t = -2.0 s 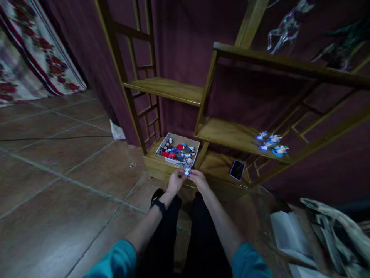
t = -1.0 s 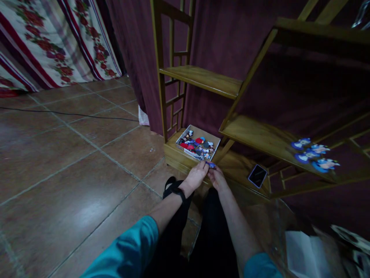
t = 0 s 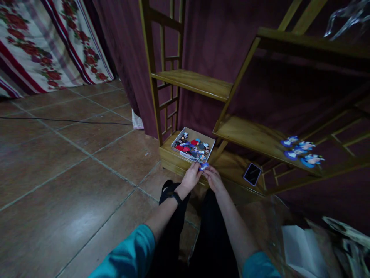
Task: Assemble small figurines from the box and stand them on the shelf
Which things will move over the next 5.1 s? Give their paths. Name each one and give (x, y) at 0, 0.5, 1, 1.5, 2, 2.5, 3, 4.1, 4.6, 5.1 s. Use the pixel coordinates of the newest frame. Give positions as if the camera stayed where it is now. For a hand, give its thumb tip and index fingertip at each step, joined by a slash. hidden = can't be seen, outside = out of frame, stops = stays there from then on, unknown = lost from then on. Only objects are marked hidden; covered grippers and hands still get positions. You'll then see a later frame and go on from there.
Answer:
white and purple figurine on a round base: (204, 166) (202, 165) (201, 167) (201, 167) (202, 167) (204, 169) (204, 169) (202, 175) stops

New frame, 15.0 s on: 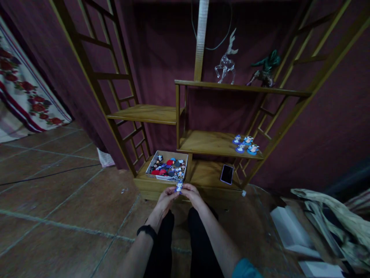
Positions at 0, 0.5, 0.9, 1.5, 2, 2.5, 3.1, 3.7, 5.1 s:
white and purple figurine on a round base: (179, 187) (183, 188) (190, 185) (209, 152) (215, 143) (208, 142) stops
left hand: (179, 193)/(178, 189) (183, 196)/(181, 190) (190, 193)/(187, 186) (212, 159)/(207, 153) (199, 166)/(196, 161) (174, 185)/(171, 183) (171, 190)/(169, 187) (174, 189)/(172, 189) (174, 189)/(174, 189)
right hand: (181, 190)/(180, 188) (182, 191)/(183, 188) (188, 188)/(188, 183) (210, 156)/(210, 148) (215, 144)/(216, 139) (207, 143)/(208, 138) (207, 143)/(207, 138) (208, 144)/(207, 138) (204, 146)/(207, 136)

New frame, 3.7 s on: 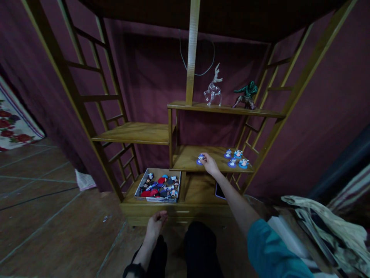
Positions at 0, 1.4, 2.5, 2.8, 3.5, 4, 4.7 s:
left hand: (168, 214)/(166, 214) (168, 214)/(167, 214) (167, 215)/(166, 215) (166, 215)/(165, 215) (149, 198)/(148, 196) (149, 185)/(147, 182) (137, 182)/(135, 180)
right hand: (201, 161)/(200, 155) (198, 164)/(200, 153) (198, 164)/(201, 153) (198, 164)/(201, 153) (175, 209)/(170, 204) (173, 187)/(169, 184) (168, 188)/(166, 185)

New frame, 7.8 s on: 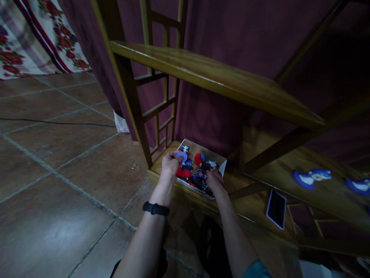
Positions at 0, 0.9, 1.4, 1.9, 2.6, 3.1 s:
round purple figurine base: (182, 156) (187, 159) (204, 167) stops
small white and purple figurine body: hidden (205, 173) (212, 169) stops
left hand: (184, 157)/(181, 153) (188, 159)/(187, 154) (207, 168)/(206, 166) (211, 167)/(209, 166) (209, 166)/(205, 170) (208, 166)/(205, 170)
right hand: (206, 179)/(205, 175) (204, 171)/(205, 168) (213, 170)/(216, 168) (214, 168)/(218, 166) stops

